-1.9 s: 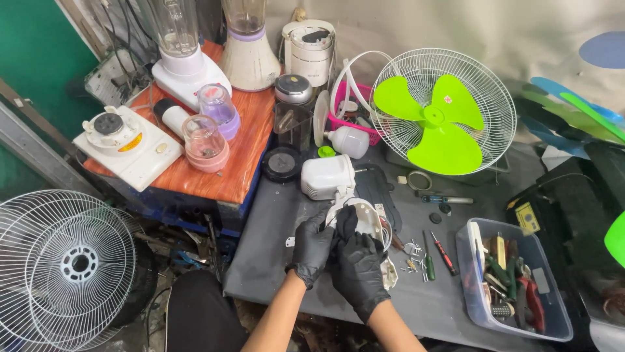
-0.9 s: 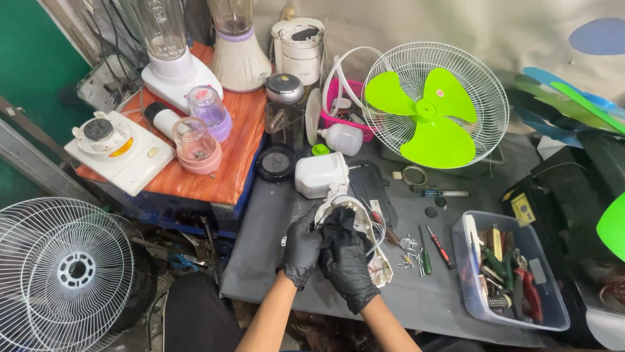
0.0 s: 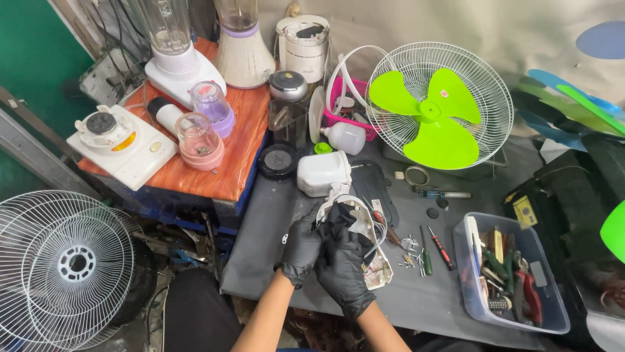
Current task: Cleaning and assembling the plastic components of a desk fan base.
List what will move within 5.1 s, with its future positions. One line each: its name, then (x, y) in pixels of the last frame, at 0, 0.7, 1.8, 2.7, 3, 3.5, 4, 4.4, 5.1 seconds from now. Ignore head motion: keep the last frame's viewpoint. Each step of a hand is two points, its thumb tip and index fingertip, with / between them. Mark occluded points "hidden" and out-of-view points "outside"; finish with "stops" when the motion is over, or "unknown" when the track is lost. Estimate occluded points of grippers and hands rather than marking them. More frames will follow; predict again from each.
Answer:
black cleaning cloth: (338, 227) (337, 227) (335, 234) (339, 227) (337, 225) (383, 250) (365, 258) (370, 261) (349, 235)
left hand: (327, 224)/(324, 199) (317, 224)/(324, 200) (321, 219)/(320, 200) (325, 255)/(331, 247) (323, 257)/(329, 248) (335, 265)/(336, 246) (334, 255)/(335, 237) (332, 256)/(336, 244) (334, 253)/(335, 232)
right hand: (322, 254)/(321, 222) (314, 261)/(319, 222) (327, 253)/(328, 248) (333, 252)/(327, 228) (337, 257)/(320, 239) (407, 267)/(408, 243) (391, 271)/(387, 258) (390, 273)/(397, 258) (342, 255)/(350, 242)

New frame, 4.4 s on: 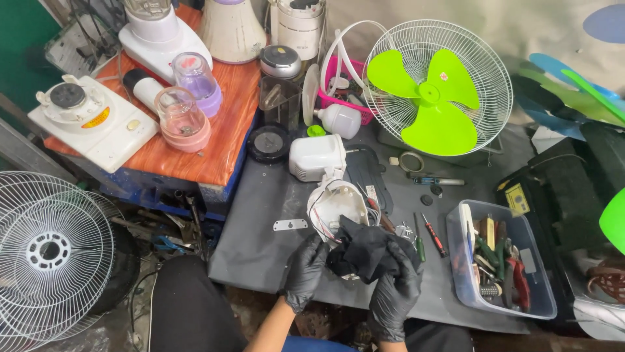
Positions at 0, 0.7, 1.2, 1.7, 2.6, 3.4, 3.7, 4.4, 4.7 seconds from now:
black cleaning cloth: (365, 249) (344, 222) (340, 230) (340, 228) (379, 227) (345, 238) (347, 233) (345, 233) (341, 234)
right hand: (386, 261)/(394, 247) (337, 243)/(345, 229) (327, 234)/(347, 205) (329, 236)/(339, 210) (398, 233)/(405, 219) (345, 258)/(328, 240) (344, 251)/(333, 226) (332, 252)/(325, 240) (329, 253)/(317, 235)

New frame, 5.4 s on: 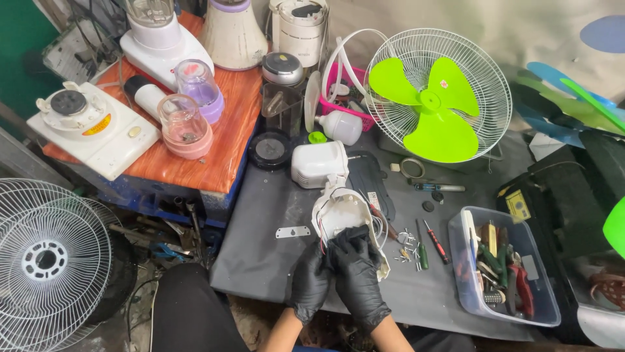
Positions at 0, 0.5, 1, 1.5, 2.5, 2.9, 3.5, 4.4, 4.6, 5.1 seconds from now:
white plastic fan base with motor head: (347, 223) (344, 223) (344, 223) (343, 225) (349, 226) (346, 221) (333, 203) stops
black cleaning cloth: (348, 242) (351, 243) (348, 243) (380, 241) (391, 267) (386, 272) (354, 272) (323, 252) (315, 253) (318, 250)
left hand: (323, 269)/(334, 239) (329, 256)/(332, 236) (328, 257)/(331, 235) (329, 256)/(330, 238) (361, 255)/(330, 216) (350, 251)/(336, 220) (352, 268)/(307, 216) (321, 244)/(311, 215) (316, 246)/(312, 222) (311, 244)/(321, 231)
right hand: (342, 266)/(324, 246) (346, 258)/(349, 230) (338, 266)/(330, 249) (406, 239)/(405, 224) (391, 262)/(387, 243) (384, 267)/(377, 268) (361, 254)/(356, 255) (331, 278)/(320, 260) (326, 274)/(315, 249) (320, 275)/(318, 249)

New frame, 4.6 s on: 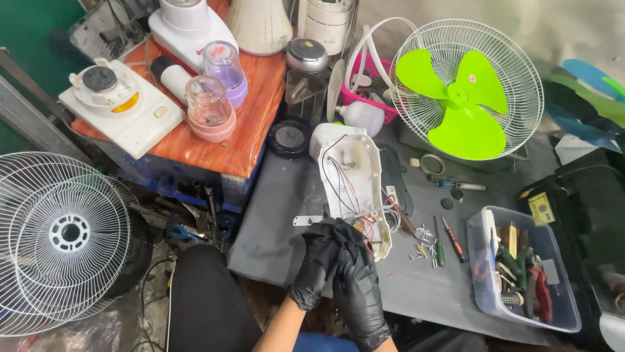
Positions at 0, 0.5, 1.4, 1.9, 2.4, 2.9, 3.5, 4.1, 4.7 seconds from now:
white plastic fan base with motor head: (353, 190) (353, 190) (355, 190) (338, 183) (324, 183) (299, 191) (315, 193) (361, 197) (361, 194)
black cleaning cloth: (334, 241) (335, 238) (333, 242) (311, 232) (348, 250) (398, 224) (393, 218) (436, 252) (362, 244)
left hand: (334, 234)/(331, 211) (328, 232)/(339, 220) (338, 241)/(339, 230) (316, 228)/(315, 210) (301, 231)/(296, 214) (282, 228)/(276, 213) (298, 233)/(290, 214) (355, 251)/(340, 218) (338, 228)/(362, 217)
right hand: (345, 263)/(335, 237) (336, 263)/(336, 237) (338, 270)/(339, 233) (331, 256)/(320, 224) (356, 259)/(364, 242) (402, 229)/(395, 207) (394, 220)/(386, 199) (426, 291)/(445, 254) (344, 264)/(351, 238)

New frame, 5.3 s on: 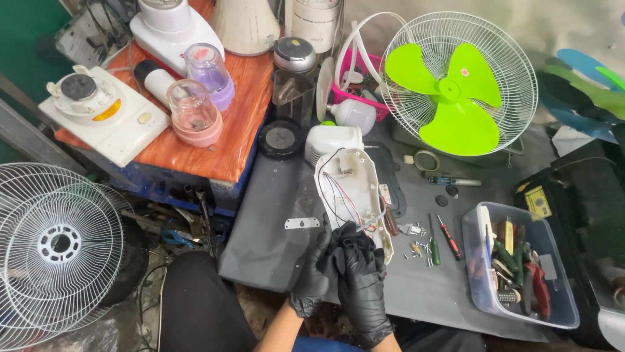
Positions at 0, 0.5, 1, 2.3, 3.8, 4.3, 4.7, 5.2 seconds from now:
black cleaning cloth: (350, 247) (350, 249) (344, 250) (339, 247) (373, 248) (363, 249) (363, 263) (357, 273)
left hand: (337, 252)/(328, 230) (337, 251)/(327, 225) (331, 253)/(321, 231) (328, 250)/(322, 229) (338, 253)/(331, 227) (341, 267)/(324, 221) (329, 250)/(322, 224) (335, 267)/(323, 225)
right hand: (346, 265)/(345, 240) (347, 260)/(347, 253) (340, 261)/(338, 252) (337, 268)/(329, 250) (366, 270)/(370, 236) (351, 273)/(348, 233) (362, 277)/(354, 245) (351, 272)/(340, 262)

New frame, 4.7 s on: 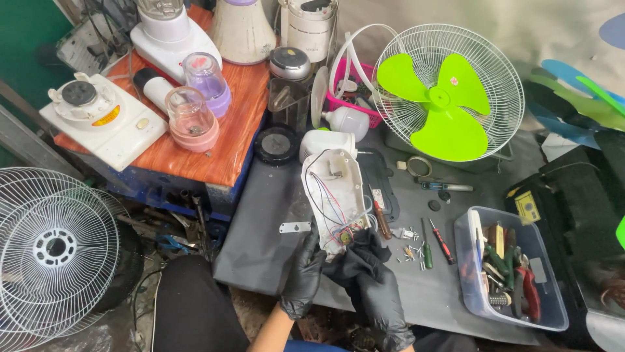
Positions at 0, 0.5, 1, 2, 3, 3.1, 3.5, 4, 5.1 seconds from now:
black cleaning cloth: (355, 264) (349, 273) (350, 275) (386, 263) (367, 247) (365, 249) (369, 251) (374, 249) (363, 261)
left hand: (323, 253)/(316, 226) (329, 269)/(317, 228) (336, 262)/(316, 224) (324, 244)/(314, 220) (328, 253)/(319, 220) (329, 260)/(321, 218) (333, 265)/(324, 218) (342, 254)/(321, 216) (348, 248)/(330, 210)
right hand: (355, 277)/(347, 247) (344, 272)/(333, 263) (356, 281)/(340, 264) (410, 267)/(412, 246) (365, 274)/(370, 247) (360, 273)/(368, 245) (360, 260)/(352, 255) (369, 266)/(361, 246) (338, 277)/(342, 250)

